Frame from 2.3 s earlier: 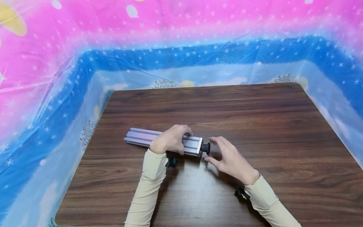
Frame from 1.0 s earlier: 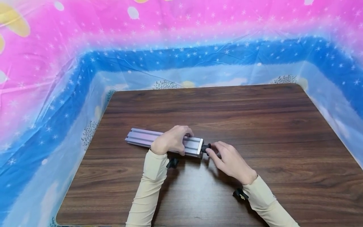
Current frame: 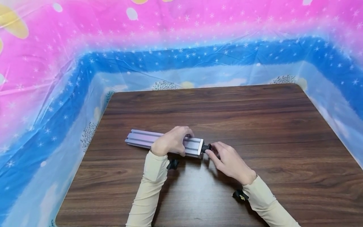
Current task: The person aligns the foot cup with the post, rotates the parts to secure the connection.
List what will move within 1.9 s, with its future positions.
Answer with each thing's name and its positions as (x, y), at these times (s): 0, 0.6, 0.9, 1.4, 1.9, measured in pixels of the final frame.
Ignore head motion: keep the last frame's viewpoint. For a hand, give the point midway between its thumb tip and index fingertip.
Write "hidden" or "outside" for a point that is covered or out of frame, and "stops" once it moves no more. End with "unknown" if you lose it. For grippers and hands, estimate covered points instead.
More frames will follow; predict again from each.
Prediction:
right hand: (203, 149) (203, 150) (202, 151) (202, 156) (204, 153)

